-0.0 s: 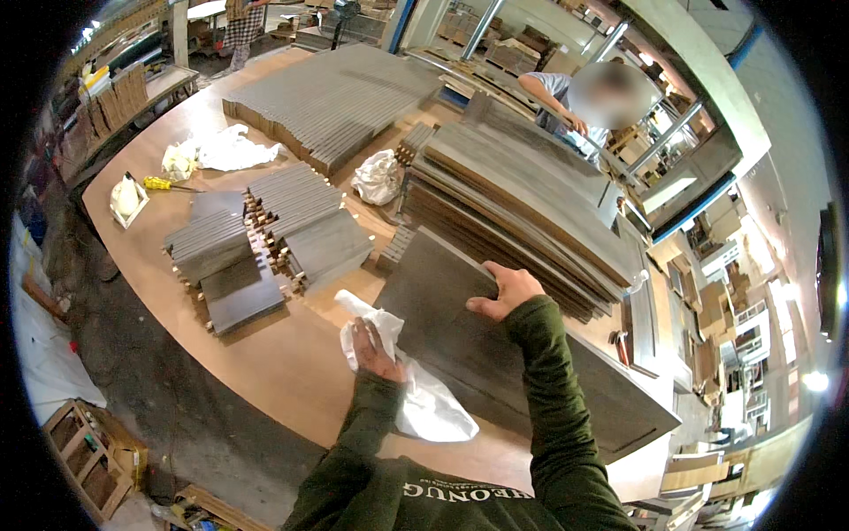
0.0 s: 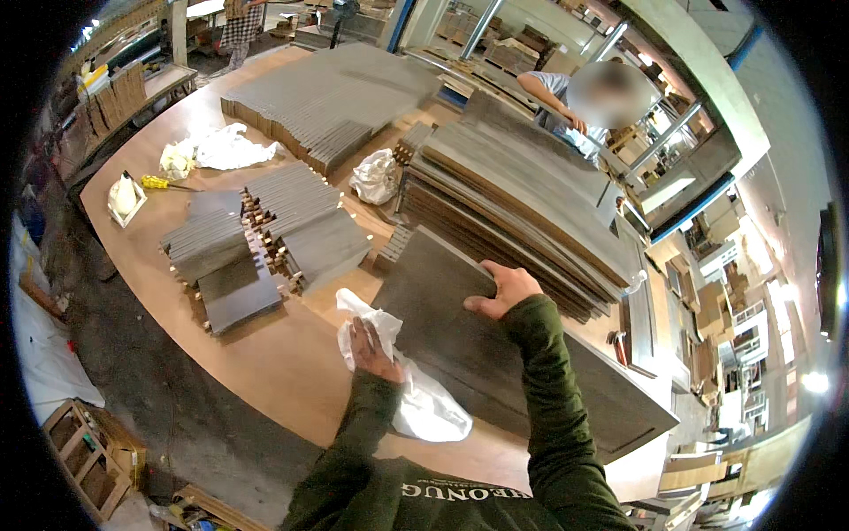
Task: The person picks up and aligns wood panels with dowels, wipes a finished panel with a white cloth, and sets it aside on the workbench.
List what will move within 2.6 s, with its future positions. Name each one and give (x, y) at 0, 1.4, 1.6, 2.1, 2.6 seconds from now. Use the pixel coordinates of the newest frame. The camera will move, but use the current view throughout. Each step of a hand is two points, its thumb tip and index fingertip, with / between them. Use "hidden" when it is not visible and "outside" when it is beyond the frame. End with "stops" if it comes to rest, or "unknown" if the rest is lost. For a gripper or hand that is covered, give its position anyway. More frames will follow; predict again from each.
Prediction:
white wiping cloth: (402, 374) (409, 395) (426, 410) (415, 321) (348, 393)
left hand: (400, 354)/(371, 325) (400, 382)/(382, 347) (422, 400)/(413, 363) (409, 283)/(395, 268) (324, 366)/(308, 350)

